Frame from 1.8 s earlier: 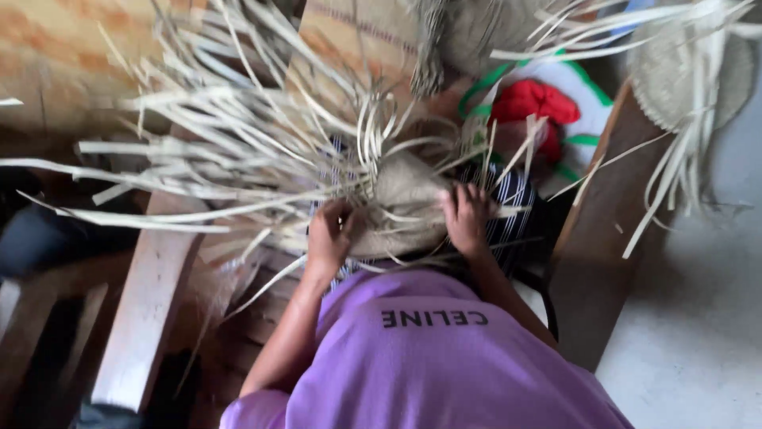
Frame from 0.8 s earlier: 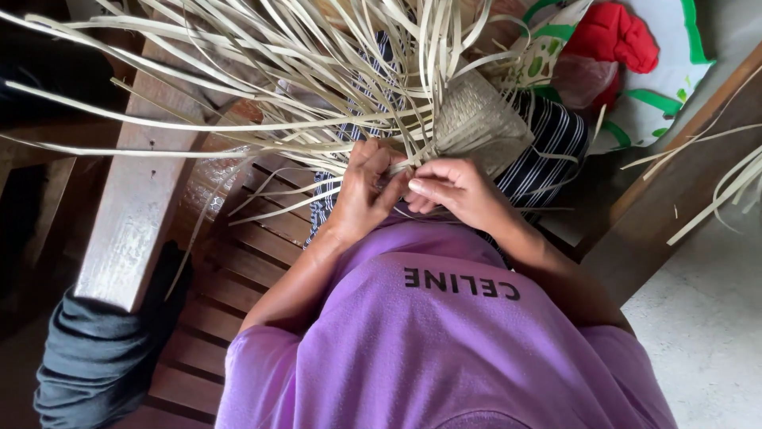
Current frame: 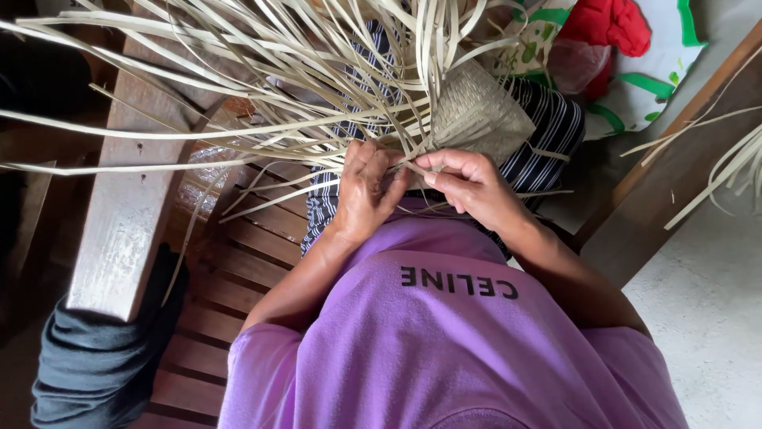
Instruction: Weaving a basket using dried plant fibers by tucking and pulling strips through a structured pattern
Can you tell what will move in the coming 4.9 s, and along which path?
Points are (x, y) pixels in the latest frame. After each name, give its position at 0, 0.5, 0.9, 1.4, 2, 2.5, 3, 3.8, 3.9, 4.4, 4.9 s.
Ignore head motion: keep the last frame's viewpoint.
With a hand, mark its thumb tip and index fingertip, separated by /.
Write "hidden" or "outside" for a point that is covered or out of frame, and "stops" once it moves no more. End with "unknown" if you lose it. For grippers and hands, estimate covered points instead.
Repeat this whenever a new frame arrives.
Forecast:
partly woven straw basket with loose strips: (458, 129) (449, 134) (438, 135) (440, 131) (434, 130) (434, 123) (434, 119) (429, 119) (430, 119) (434, 120) (435, 124)
left hand: (408, 168)/(403, 163) (404, 174)/(400, 167) (392, 175)/(388, 172) (388, 168)/(385, 169) (369, 157)/(371, 168) (370, 148)/(371, 157) (370, 148)/(370, 155) (371, 153)/(374, 155) (371, 153)/(377, 155) (372, 151)/(374, 156) (372, 151)/(373, 160)
right hand: (428, 179)/(416, 166) (411, 174)/(398, 176) (396, 160)/(391, 156) (391, 156)/(391, 153) (455, 85)/(462, 100) (414, 130)/(403, 128) (398, 132)/(398, 132) (379, 150)/(382, 156) (382, 155)/(388, 160) (391, 164)/(384, 152) (380, 163)/(376, 154)

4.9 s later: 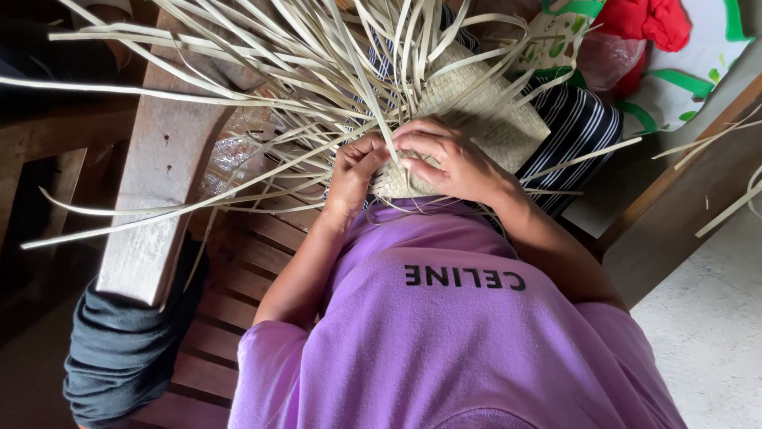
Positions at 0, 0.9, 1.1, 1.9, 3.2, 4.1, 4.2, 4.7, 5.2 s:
left hand: (393, 149)/(393, 159) (393, 149)/(394, 160) (394, 149)/(398, 156) (401, 147)/(404, 154) (409, 145)/(404, 159) (409, 145)/(399, 164) (414, 144)/(400, 164) (404, 139)/(409, 150) (419, 149)/(418, 155)
right hand: (401, 162)/(397, 153) (399, 153)/(409, 158) (399, 168)/(402, 172) (413, 164)/(408, 176) (391, 125)/(414, 129) (406, 212)/(416, 204) (403, 212)/(423, 207) (423, 158)/(420, 161) (402, 111)/(390, 113)

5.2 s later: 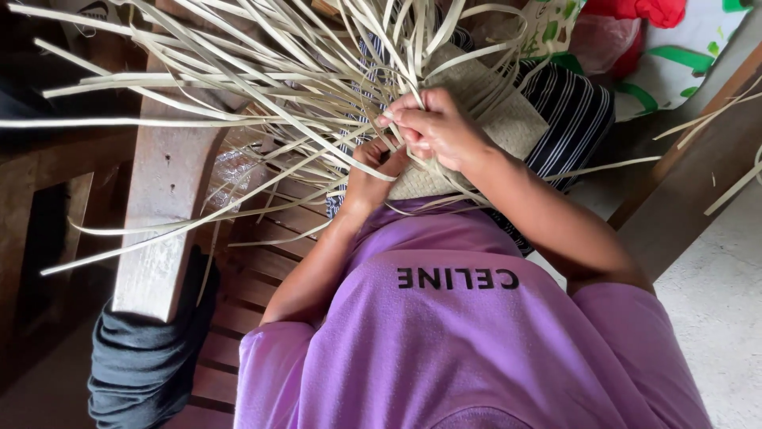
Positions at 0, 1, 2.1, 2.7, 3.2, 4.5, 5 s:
left hand: (414, 150)/(413, 156) (413, 143)/(393, 158) (412, 137)/(411, 155) (415, 142)/(404, 165) (411, 136)/(403, 158) (402, 117)/(402, 131) (431, 117)/(433, 125)
right hand: (394, 114)/(382, 117) (383, 117)/(383, 107) (427, 149)/(424, 155) (404, 113)/(397, 121) (406, 125)/(400, 119) (383, 147)/(401, 126) (452, 62)/(463, 79)

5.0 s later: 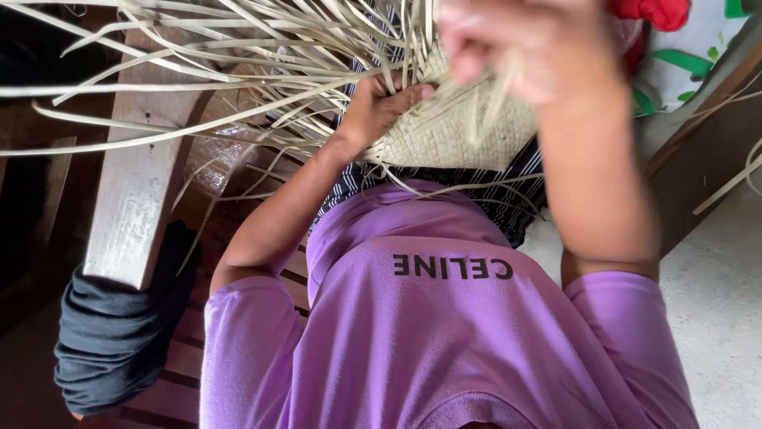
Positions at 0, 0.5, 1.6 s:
partly woven straw basket with loose strips: (446, 110) (453, 104) (464, 92)
left hand: (428, 90)/(430, 100) (435, 94)/(438, 97) outside/(256, 13)
right hand: (452, 23)/(462, 44) (523, 46)/(543, 55) (453, 167)/(455, 130)

